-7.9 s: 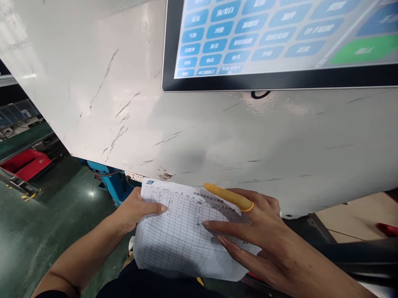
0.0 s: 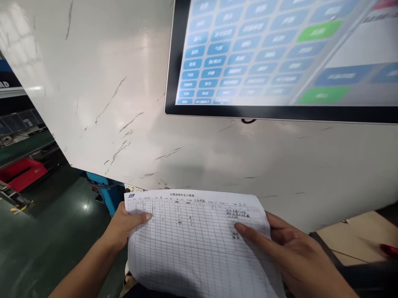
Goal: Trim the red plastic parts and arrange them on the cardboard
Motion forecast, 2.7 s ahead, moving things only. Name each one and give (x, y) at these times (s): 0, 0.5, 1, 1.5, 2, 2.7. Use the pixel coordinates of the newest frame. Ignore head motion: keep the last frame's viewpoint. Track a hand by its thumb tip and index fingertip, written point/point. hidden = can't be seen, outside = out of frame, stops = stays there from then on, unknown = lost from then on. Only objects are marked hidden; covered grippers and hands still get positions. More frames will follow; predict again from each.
white printed paper form: (199, 242) (201, 243) (200, 244) (202, 249) (205, 248) (210, 248)
left hand: (154, 213)/(153, 203) (156, 215)/(156, 204) (157, 217)/(155, 206) (156, 218)/(155, 205) (158, 217)/(157, 204) (164, 217)/(161, 203)
right hand: (236, 218)/(229, 210) (240, 222)/(242, 215) (230, 254)/(234, 231) (210, 256)/(210, 236) (214, 257)/(212, 237) (215, 260)/(217, 237)

